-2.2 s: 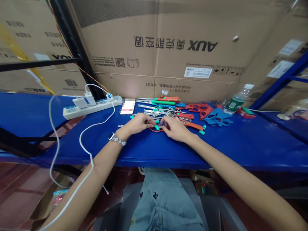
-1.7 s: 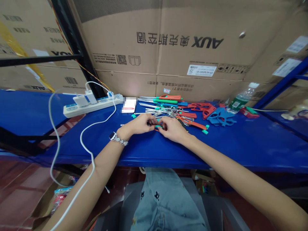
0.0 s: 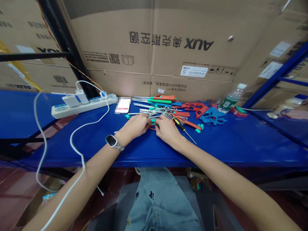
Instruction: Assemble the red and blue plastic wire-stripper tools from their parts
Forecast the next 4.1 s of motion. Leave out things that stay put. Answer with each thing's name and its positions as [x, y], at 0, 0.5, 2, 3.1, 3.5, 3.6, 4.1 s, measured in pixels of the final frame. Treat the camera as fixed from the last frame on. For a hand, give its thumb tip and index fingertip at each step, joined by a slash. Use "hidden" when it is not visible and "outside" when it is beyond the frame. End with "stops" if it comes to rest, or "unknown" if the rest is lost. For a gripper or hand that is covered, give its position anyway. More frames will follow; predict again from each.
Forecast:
left hand: [148, 124]/[149, 127] [146, 125]/[148, 127] [155, 128]/[153, 131] [151, 127]/[154, 126] [148, 125]/[151, 126] [147, 125]/[150, 127] [146, 127]/[148, 127]

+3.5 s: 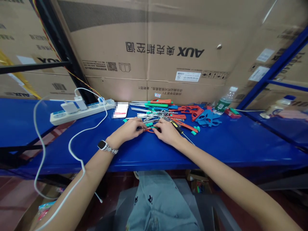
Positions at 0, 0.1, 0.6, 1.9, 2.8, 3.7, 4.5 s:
left hand: [145, 129]/[148, 130] [144, 129]/[148, 130] [143, 131]/[145, 131] [146, 129]/[144, 132] [144, 131]/[149, 132] [145, 127]/[147, 130] [173, 125]/[177, 126]
right hand: [154, 129]/[153, 128] [154, 129]/[154, 129] [155, 129]/[155, 129] [155, 129]/[155, 129] [155, 129]/[154, 129] [154, 128]/[155, 129] [192, 126]/[189, 127]

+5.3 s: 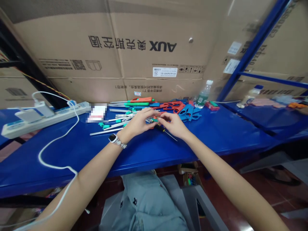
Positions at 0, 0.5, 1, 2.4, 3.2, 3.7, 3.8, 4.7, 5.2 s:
orange handle shell half: [164, 124] [164, 124] hidden [158, 116] [142, 122] [136, 127] stops
small green plastic insert: [155, 120] [130, 119] hidden hidden hidden hidden hidden hidden hidden
left hand: [158, 122]/[161, 115] [131, 122]/[132, 116] [131, 123]/[133, 123] [145, 116]/[147, 117] [131, 122]/[133, 120] [130, 133]/[131, 126] [133, 136]/[132, 126] [124, 132]/[125, 127] [122, 131]/[125, 128]
right hand: [158, 118]/[158, 122] [131, 115]/[136, 121] [145, 119]/[144, 119] [158, 121]/[159, 120] [144, 127]/[141, 121] [142, 130]/[140, 127] [142, 130]/[140, 127] [138, 131]/[137, 127] [139, 132]/[136, 128]

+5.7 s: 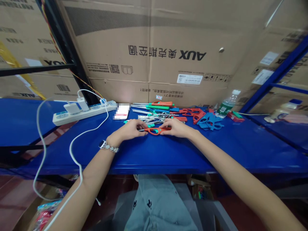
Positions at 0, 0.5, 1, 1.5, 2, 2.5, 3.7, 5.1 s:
orange tool body with metal tube: [154, 132] [156, 133] [156, 133] [158, 133] [156, 134] [155, 129] [159, 124] [141, 123]
left hand: [148, 134]/[148, 131] [157, 136]/[152, 132] [158, 137]/[153, 133] [159, 138]/[155, 134] [158, 139]/[157, 134] [158, 133]/[153, 118] [160, 125]/[157, 128] [145, 124]/[142, 127]
right hand: [161, 134]/[158, 130] [160, 135]/[158, 131] [161, 135]/[159, 131] [162, 136]/[161, 132] [159, 139]/[162, 135] [157, 130]/[162, 133] [170, 115]/[169, 126] [166, 126]/[164, 126]

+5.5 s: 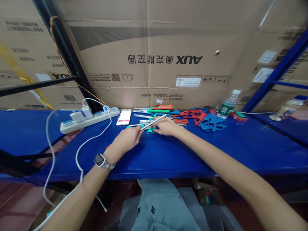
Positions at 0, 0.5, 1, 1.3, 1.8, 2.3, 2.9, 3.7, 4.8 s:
orange tool body with metal tube: [140, 130] [143, 128] [145, 128] [145, 128] [145, 128] [143, 129] [151, 128] [156, 125] [161, 123]
green plastic collar: hidden [169, 116] [173, 117] [175, 116] [170, 119] [166, 123] [159, 126] [166, 122] [163, 111]
left hand: [142, 131]/[140, 134] [146, 128]/[143, 130] [149, 130]/[147, 131] [148, 129]/[145, 131] [148, 130]/[145, 131] [147, 131]/[144, 132] [152, 129]/[152, 124] [152, 131]/[150, 127] [164, 138]/[167, 134]
right hand: [154, 130]/[152, 130] [165, 117]/[166, 118] [175, 113]/[172, 113] [177, 113]/[177, 114] [169, 118]/[168, 117] [167, 125]/[169, 124] [157, 126]/[161, 127] [168, 117]/[171, 126] [157, 129]/[157, 132]

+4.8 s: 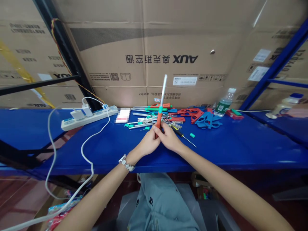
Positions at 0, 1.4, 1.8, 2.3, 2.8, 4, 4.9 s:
orange tool body with metal tube: [159, 121] [155, 134] stops
orange handle shell half: [159, 120] [161, 134] stops
black and yellow screwdriver: [179, 132] [175, 128] [156, 116] [155, 111] [154, 116] [167, 108] [164, 108]
green plastic collar: [160, 110] [142, 136] stops
left hand: [160, 135]/[164, 131] [158, 120]/[152, 129] [158, 118]/[155, 122] [154, 119]/[151, 121] [146, 114]/[143, 120] [151, 125]/[150, 125] [151, 124]/[153, 117]
right hand: [153, 126]/[154, 129] [173, 129]/[176, 128] [151, 110]/[155, 114] [149, 115]/[154, 114] [146, 120]/[150, 119] [157, 109]/[159, 111] [156, 109]/[159, 111]

